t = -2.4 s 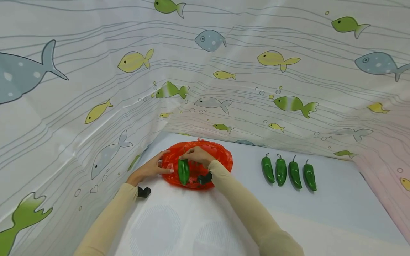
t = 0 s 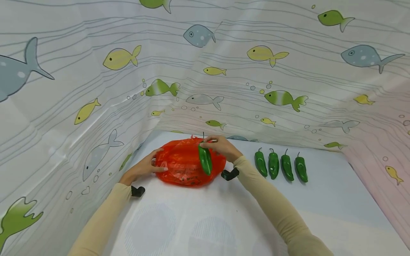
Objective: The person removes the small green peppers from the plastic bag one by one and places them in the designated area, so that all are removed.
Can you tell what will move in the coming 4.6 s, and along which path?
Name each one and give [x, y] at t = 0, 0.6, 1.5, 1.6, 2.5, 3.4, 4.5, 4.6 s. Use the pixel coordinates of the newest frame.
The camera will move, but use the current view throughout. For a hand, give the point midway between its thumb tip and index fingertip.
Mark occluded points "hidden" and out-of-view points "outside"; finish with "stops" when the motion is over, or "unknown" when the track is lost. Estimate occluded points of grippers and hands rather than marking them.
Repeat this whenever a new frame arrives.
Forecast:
small green pepper: [205, 159] [213, 159] [230, 161] [232, 161] [250, 161] [274, 164] [300, 167] [301, 167]
right hand: [197, 145] [206, 145] [224, 147] [226, 147] [246, 147] [270, 148] [297, 153] [298, 153]

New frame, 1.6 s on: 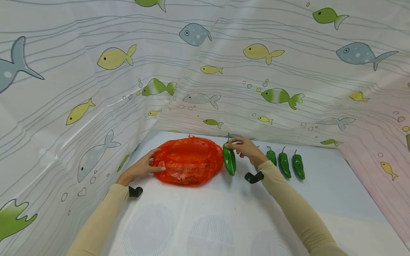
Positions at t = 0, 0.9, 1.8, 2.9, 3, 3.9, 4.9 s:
small green pepper: [229, 160] [248, 160] [271, 162] [297, 164] [298, 164] [309, 168] [309, 167]
right hand: [224, 145] [243, 145] [267, 146] [294, 151] [295, 151] [306, 154] [306, 157]

